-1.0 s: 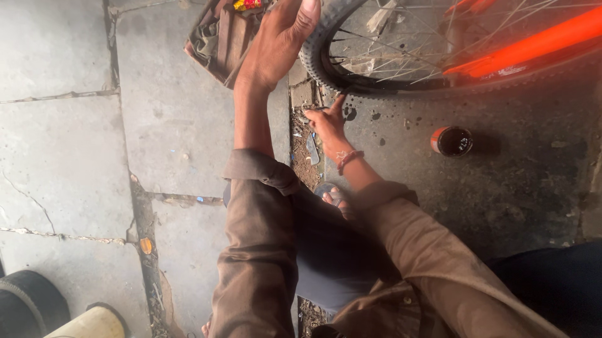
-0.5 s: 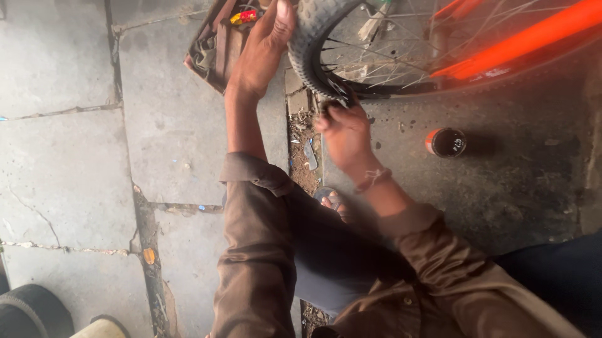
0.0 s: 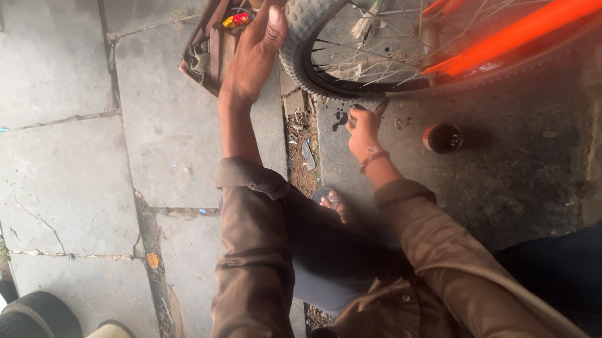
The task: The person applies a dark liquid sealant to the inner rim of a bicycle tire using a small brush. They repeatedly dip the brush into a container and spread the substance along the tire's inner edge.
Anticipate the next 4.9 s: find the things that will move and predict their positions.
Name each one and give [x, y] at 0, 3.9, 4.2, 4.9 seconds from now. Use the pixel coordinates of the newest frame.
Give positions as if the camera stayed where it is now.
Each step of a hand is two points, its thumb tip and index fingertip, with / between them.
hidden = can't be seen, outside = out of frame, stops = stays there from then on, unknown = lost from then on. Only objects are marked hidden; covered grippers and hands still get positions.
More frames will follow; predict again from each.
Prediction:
right hand: [350, 112]/[385, 99] [359, 128]/[376, 104] [357, 115]/[391, 94] [323, 121]/[337, 104]

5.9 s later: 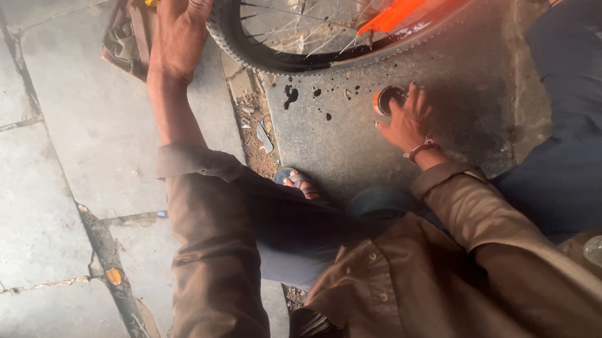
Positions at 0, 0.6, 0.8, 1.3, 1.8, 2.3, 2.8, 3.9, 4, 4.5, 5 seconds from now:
bicycle wheel with knobby tire: [320, 30] [321, 16] [329, 8] [334, 15] [318, 20] [318, 19] stops
left hand: outside [252, 52]/outside [248, 53]/outside outside outside stops
right hand: [379, 125]/[391, 103] [381, 125]/[388, 107] [380, 125]/[387, 103] [373, 104]/[370, 84] [283, 104]/[298, 82] [265, 111]/[289, 80] [276, 105]/[303, 77] [252, 114]/[277, 79] [258, 113]/[284, 81] [261, 112]/[286, 85] [247, 111]/[266, 74]

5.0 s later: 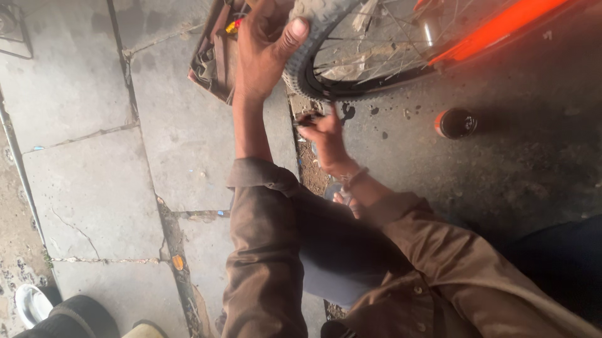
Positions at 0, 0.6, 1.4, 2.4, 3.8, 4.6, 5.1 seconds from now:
left hand: [306, 22]/outside [307, 27]/outside [306, 26]/outside [318, 78]/[279, 12] [314, 51]/[298, 5] [297, 29]/outside [297, 29]/[296, 23]
right hand: [305, 129]/[325, 93] [295, 125]/[317, 92] [349, 127]/[362, 106] [327, 123]/[361, 95] [450, 149]/[452, 123] [403, 122]/[406, 102] [334, 130]/[358, 95]

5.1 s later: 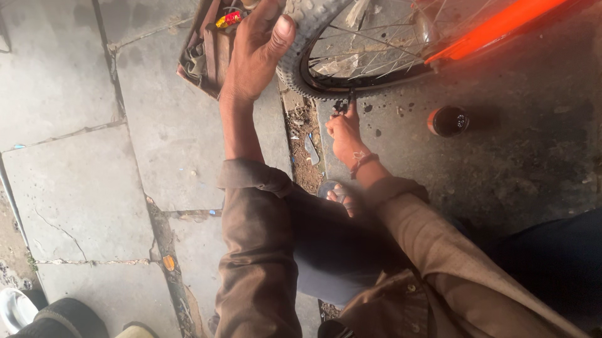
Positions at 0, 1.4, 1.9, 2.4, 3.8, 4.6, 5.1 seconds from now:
left hand: [290, 24]/[289, 17] [287, 18]/outside [287, 22]/outside [290, 19]/outside [291, 21]/outside [284, 24]/outside [303, 83]/[283, 14]
right hand: [327, 127]/[351, 92] [297, 127]/[322, 93] [299, 129]/[322, 96] [306, 128]/[330, 97] [329, 112]/[361, 87] [295, 114]/[306, 82] [423, 119]/[423, 100]

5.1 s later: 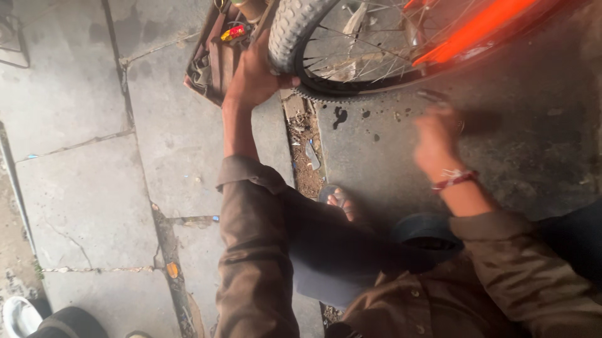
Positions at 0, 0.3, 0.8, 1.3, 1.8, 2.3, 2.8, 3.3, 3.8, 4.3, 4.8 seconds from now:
bicycle wheel with knobby tire: [372, 47] [384, 51] [374, 48] [373, 46] [373, 47] [370, 47] [370, 47] stops
left hand: [301, 89]/[282, 25] [311, 47]/[290, 16] [296, 12]/outside [275, 3]/[274, 22] [280, 6]/[282, 15] [280, 10]/[281, 14] [279, 9]/[278, 27] [279, 7]/[278, 25] [279, 9]/[280, 26] [280, 10]/[282, 18] [276, 12]/[281, 7]
right hand: [419, 123]/[418, 105] [465, 134]/[469, 118] [439, 150]/[441, 124] [453, 122]/[459, 110] [331, 130]/[339, 103] [322, 120]/[345, 92] [315, 128]/[342, 96] [315, 125]/[335, 96] [313, 117]/[331, 97] [312, 111]/[319, 101] [300, 104]/[302, 100]

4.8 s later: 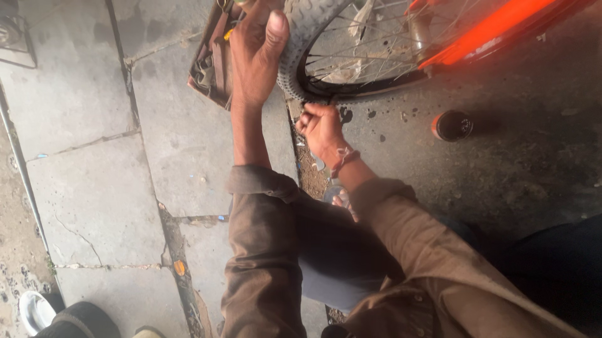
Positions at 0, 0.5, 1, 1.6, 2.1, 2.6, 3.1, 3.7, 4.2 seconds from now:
left hand: [278, 18]/[284, 10] [276, 16]/[283, 1] [278, 15]/[281, 23] [264, 16]/[276, 21] [261, 24]/[281, 2] [261, 17]/[279, 14] [260, 23]/[277, 4] [261, 15]/[270, 29] [260, 20]/outside
right hand: [304, 105]/[307, 101] [295, 122]/[303, 100] [337, 128]/[333, 118] [317, 104]/[316, 108] [313, 110]/[318, 104] [303, 119]/[310, 99] [346, 129]/[373, 96] [298, 126]/[331, 102] [329, 117]/[334, 105]

